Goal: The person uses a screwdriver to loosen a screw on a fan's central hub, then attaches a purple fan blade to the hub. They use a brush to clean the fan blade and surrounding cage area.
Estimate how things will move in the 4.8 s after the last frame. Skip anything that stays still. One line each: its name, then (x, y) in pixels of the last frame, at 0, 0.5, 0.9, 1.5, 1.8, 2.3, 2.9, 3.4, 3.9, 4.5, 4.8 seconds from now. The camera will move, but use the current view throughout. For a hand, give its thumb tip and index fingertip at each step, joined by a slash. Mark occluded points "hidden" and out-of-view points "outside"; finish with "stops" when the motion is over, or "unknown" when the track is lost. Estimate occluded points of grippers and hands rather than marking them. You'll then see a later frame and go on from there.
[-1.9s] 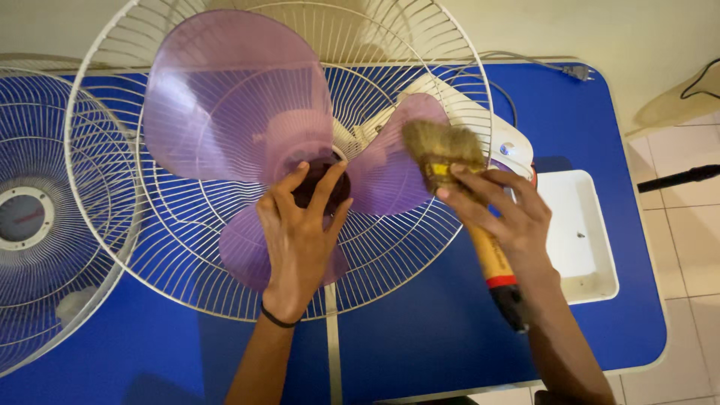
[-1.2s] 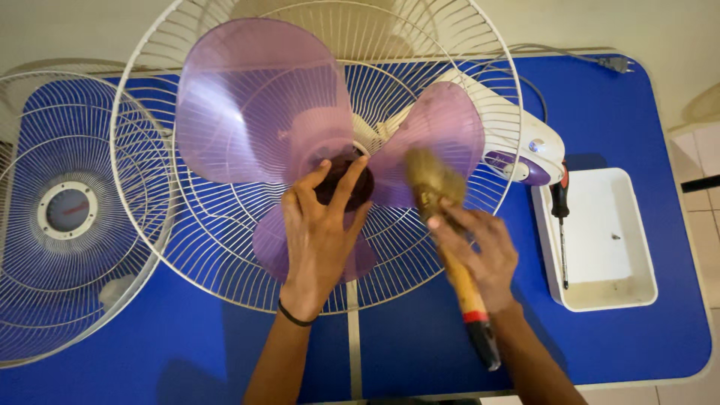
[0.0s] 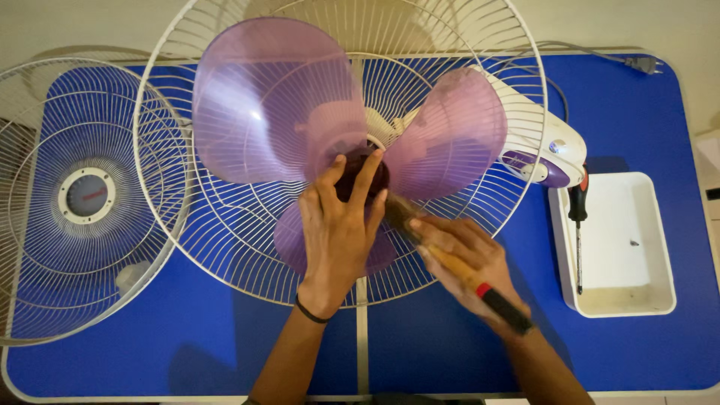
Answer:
wooden-handled paintbrush: (448, 259) (555, 202) (544, 196) (517, 198) (476, 235) (480, 195) (486, 203) (467, 230) (465, 240) (513, 175) (506, 218)
left hand: (384, 194)/(377, 156) (384, 198)/(372, 156) (385, 199)/(373, 158) (382, 200)/(372, 157) (381, 200)/(372, 156) (382, 201)/(374, 160) (377, 202)/(373, 161) (379, 202)/(362, 155) (379, 202)/(370, 157) stops
right hand: (421, 252)/(417, 228) (524, 177)/(548, 154) (519, 171)/(543, 148) (488, 179)/(505, 164) (448, 214)/(455, 193) (466, 174)/(449, 146) (460, 185)/(450, 162) (443, 210)/(428, 185) (442, 204)/(431, 187) (488, 159)/(481, 143) (491, 199)/(489, 190)

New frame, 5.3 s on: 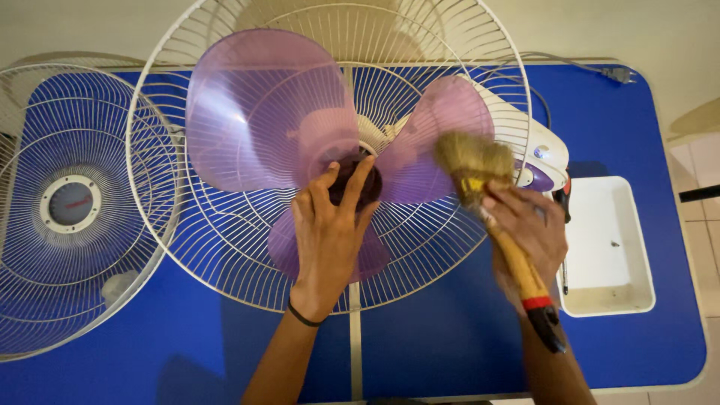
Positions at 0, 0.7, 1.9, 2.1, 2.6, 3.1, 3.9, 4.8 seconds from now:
wooden-handled paintbrush: (502, 234) (445, 263) (479, 228) (486, 191) (459, 241) (454, 251) (459, 230) (455, 250)
right hand: (486, 213)/(486, 208) (426, 245)/(430, 233) (456, 205)/(457, 192) (464, 168)/(467, 150) (437, 228)/(430, 214) (431, 242)/(415, 221) (432, 220)/(421, 200) (428, 230)/(425, 214)

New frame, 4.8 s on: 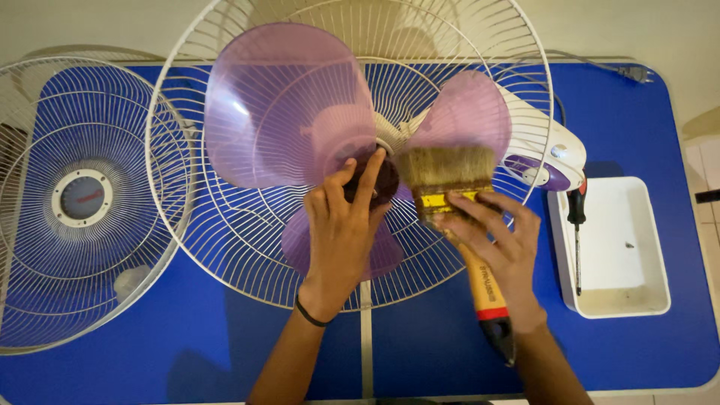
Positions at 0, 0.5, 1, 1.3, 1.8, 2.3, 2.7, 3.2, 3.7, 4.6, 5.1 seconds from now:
wooden-handled paintbrush: (470, 250) (439, 283) (450, 278) (504, 250) (532, 200) (553, 183) (471, 218) (519, 195) (455, 263) (465, 259) (458, 262)
right hand: (443, 229)/(440, 213) (419, 271)/(417, 257) (428, 267)/(420, 247) (478, 242)/(488, 223) (510, 187)/(532, 166) (524, 165)/(551, 142) (452, 196)/(450, 172) (497, 176)/(506, 159) (440, 244)/(427, 219) (433, 252)/(444, 225) (431, 256)/(432, 245)

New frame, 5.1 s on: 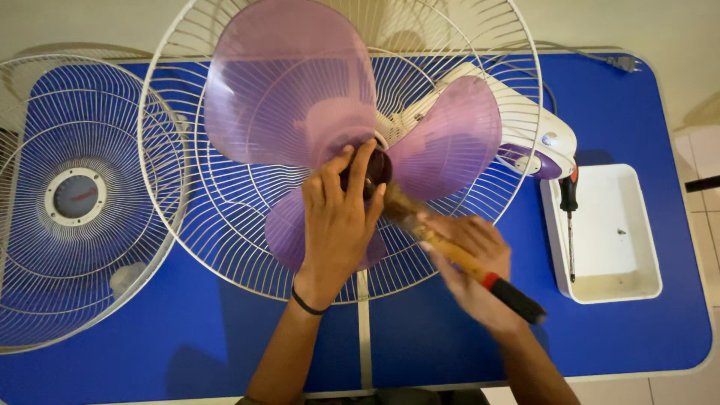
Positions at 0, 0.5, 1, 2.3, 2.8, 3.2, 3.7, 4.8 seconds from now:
wooden-handled paintbrush: (453, 251) (458, 254) (548, 171) (529, 220) (512, 186) (465, 243) (441, 258) (529, 204)
right hand: (426, 245)/(427, 235) (447, 237)/(431, 216) (498, 169)/(514, 134) (501, 209)/(525, 184) (489, 176)/(501, 153) (442, 229)/(450, 204) (413, 249)/(417, 221) (499, 190)/(525, 169)

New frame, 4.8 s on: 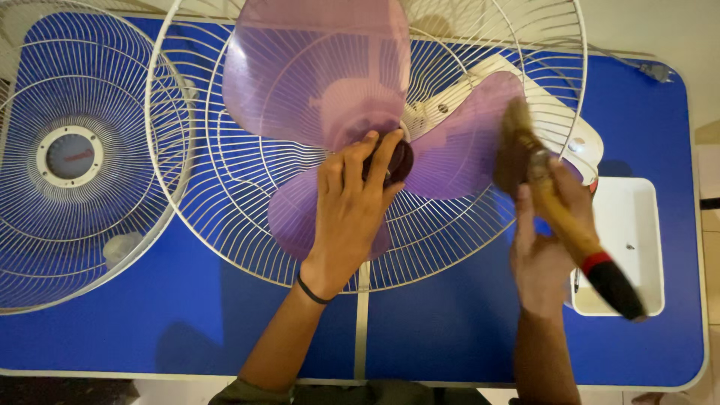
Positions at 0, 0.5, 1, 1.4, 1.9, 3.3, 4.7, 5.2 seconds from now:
wooden-handled paintbrush: (555, 208) (568, 184) (538, 198) (449, 252) (427, 277) (535, 275) (595, 188) (594, 175)
left hand: (403, 185)/(397, 133) (400, 185)/(399, 131) (396, 181)/(397, 128) (397, 172)/(387, 125) (400, 179)/(385, 128) (391, 194)/(423, 144) (402, 194)/(410, 143) (404, 189)/(411, 141)
right hand: (524, 191)/(555, 171) (536, 159)/(552, 148) (516, 181)/(536, 159) (435, 247)/(429, 228) (405, 259)/(405, 247) (510, 253)/(515, 235) (533, 149)/(574, 111) (540, 133)/(579, 92)

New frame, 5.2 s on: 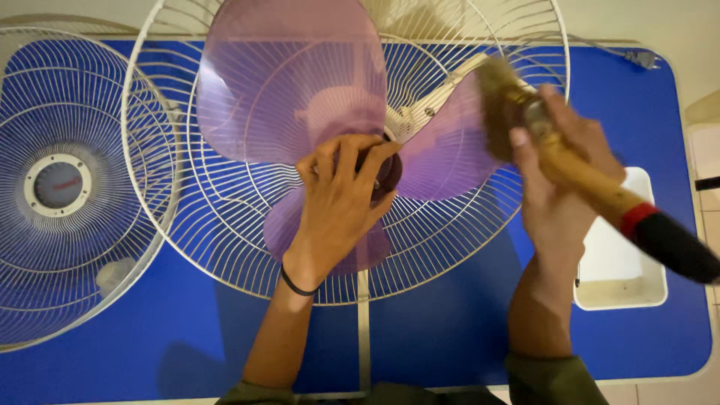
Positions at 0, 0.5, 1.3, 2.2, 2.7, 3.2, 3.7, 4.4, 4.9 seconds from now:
wooden-handled paintbrush: (571, 169) (581, 171) (546, 185) (550, 181) (519, 227) (474, 244) (446, 271) (435, 281) (464, 270)
right hand: (518, 132)/(551, 91) (530, 130)/(562, 99) (478, 189)/(484, 149) (505, 144)/(527, 123) (475, 188)/(472, 175) (441, 234)/(422, 214) (422, 253)/(410, 232) (410, 263)/(397, 243) (430, 244)/(423, 225)

